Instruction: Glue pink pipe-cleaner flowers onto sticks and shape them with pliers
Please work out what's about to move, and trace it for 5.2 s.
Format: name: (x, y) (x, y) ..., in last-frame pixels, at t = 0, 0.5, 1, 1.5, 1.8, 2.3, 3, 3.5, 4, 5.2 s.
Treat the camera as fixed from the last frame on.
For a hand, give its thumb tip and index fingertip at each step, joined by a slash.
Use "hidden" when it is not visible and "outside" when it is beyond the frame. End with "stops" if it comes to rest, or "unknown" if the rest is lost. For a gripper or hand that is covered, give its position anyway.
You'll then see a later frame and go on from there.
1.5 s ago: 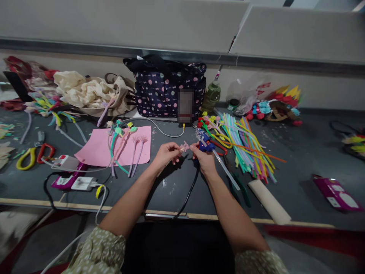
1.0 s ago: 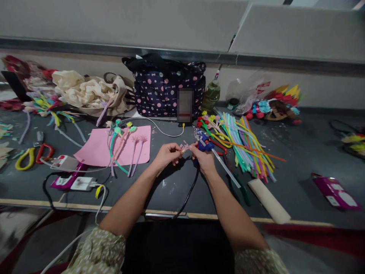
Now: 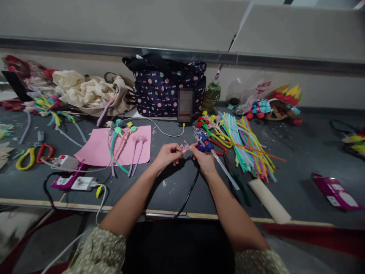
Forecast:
blue hot glue gun: (204, 143) (204, 143) (206, 143) (207, 143) (208, 144) (202, 146) (194, 147) stops
peach pipe-cleaner flower stem: (171, 161) (171, 161) (172, 161) (171, 161) (169, 160) (169, 151) stops
left hand: (185, 153)/(182, 154) (185, 154)/(182, 154) (185, 154)/(182, 154) (186, 151)/(182, 153) (184, 146)/(181, 149) (177, 142)/(176, 143) stops

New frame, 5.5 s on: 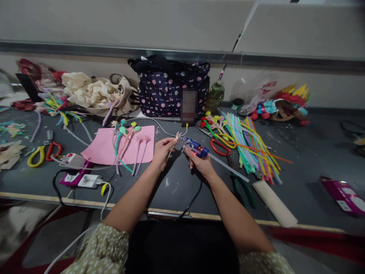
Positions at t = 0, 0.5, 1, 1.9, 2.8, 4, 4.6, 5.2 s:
blue hot glue gun: (197, 148) (196, 148) (200, 148) (206, 144) (203, 145) (202, 145) (209, 144) (206, 145)
peach pipe-cleaner flower stem: (172, 148) (172, 148) (169, 150) (172, 158) (173, 157) (174, 156) (172, 160) (172, 162)
left hand: (178, 140)/(178, 141) (178, 140)/(177, 140) (178, 140)/(176, 140) (183, 147)/(180, 148) (182, 145)/(181, 146) (182, 144)/(180, 145) (185, 149)/(183, 150) (186, 152)/(184, 153)
right hand: (186, 150)/(188, 157) (185, 150)/(188, 158) (188, 148)/(190, 154) (194, 144)/(196, 146) (190, 147)/(193, 148) (190, 148)/(193, 147) (194, 146)/(198, 145) (191, 148)/(194, 149)

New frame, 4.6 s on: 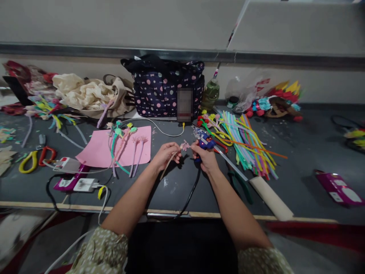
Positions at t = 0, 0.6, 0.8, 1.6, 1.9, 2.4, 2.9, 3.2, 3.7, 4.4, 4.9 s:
blue hot glue gun: (205, 142) (202, 143) (203, 143) (203, 142) (203, 142) (203, 142) (204, 142) (205, 142) (209, 142) (194, 148) (194, 148)
peach pipe-cleaner flower stem: (170, 161) (170, 162) (170, 162) (168, 163) (169, 163) (168, 163) (169, 164) (169, 163) (172, 155) (168, 151) (169, 151)
left hand: (182, 149)/(180, 150) (184, 152)/(181, 153) (184, 153)/(182, 154) (183, 154)/(184, 155) (183, 154)/(184, 155) (183, 154)/(184, 155) (183, 155)/(185, 155) (185, 153)/(184, 154) (181, 144)/(182, 145) (175, 139)/(175, 140) (175, 140)/(176, 140)

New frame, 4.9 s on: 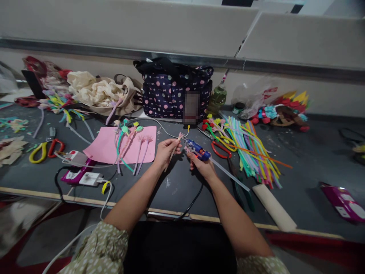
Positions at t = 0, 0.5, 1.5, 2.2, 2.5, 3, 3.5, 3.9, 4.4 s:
blue hot glue gun: (198, 151) (198, 150) (196, 151) (201, 146) (192, 145) (207, 145) (208, 146) (207, 145) (212, 145)
peach pipe-cleaner flower stem: (173, 151) (173, 151) (173, 151) (172, 153) (172, 153) (175, 155) (178, 158) stops
left hand: (180, 141)/(180, 142) (181, 141)/(181, 142) (180, 141)/(180, 142) (179, 140)/(179, 142) (178, 140)/(177, 141) (182, 142)/(181, 144) (187, 146)/(187, 148) (187, 146)/(187, 148) (187, 150)/(187, 151)
right hand: (187, 152)/(189, 156) (187, 153)/(189, 157) (186, 153)/(189, 157) (193, 149)/(195, 149) (189, 150)/(193, 147) (194, 146)/(198, 148) (194, 146)/(198, 147) (193, 148)/(195, 148) (199, 145)/(201, 146)

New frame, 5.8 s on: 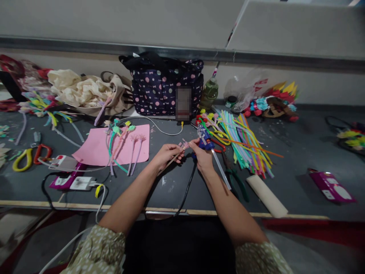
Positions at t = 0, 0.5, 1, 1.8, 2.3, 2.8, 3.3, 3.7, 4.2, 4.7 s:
blue hot glue gun: (206, 142) (205, 142) (205, 142) (206, 142) (208, 142) (204, 142) (202, 142) (193, 145) stops
peach pipe-cleaner flower stem: (171, 161) (171, 161) (171, 161) (171, 160) (173, 157) (172, 154) (171, 149) (175, 148) (175, 151) (177, 150)
left hand: (185, 149)/(184, 152) (186, 150)/(184, 152) (186, 150)/(184, 153) (185, 149)/(184, 151) (181, 146)/(183, 148) (176, 142)/(178, 145) (170, 136)/(170, 136) (169, 137)/(168, 136) (171, 139)/(170, 138) (173, 139)/(173, 139)
right hand: (190, 142)/(192, 143) (190, 143)/(192, 144) (190, 142)/(192, 144) (192, 141)/(192, 142) (195, 140)/(198, 141) (191, 142)/(193, 143) (189, 143)/(192, 144) (178, 150)/(180, 148) (177, 152)/(180, 150) (177, 152)/(181, 149)

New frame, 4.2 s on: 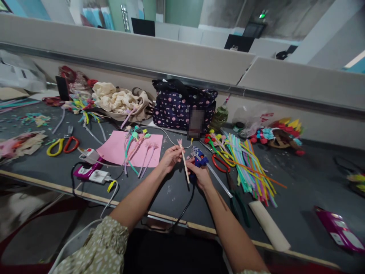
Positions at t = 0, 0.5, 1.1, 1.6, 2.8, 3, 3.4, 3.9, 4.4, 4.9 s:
blue hot glue gun: (200, 160) (200, 159) (211, 157) (207, 160) (204, 159) (202, 160) stops
right hand: (187, 162)/(189, 162) (187, 163)/(190, 161) (204, 154)/(200, 159) (197, 157)/(193, 162) (197, 158)/(193, 164) (195, 159)/(192, 164) (191, 160)/(190, 163) stops

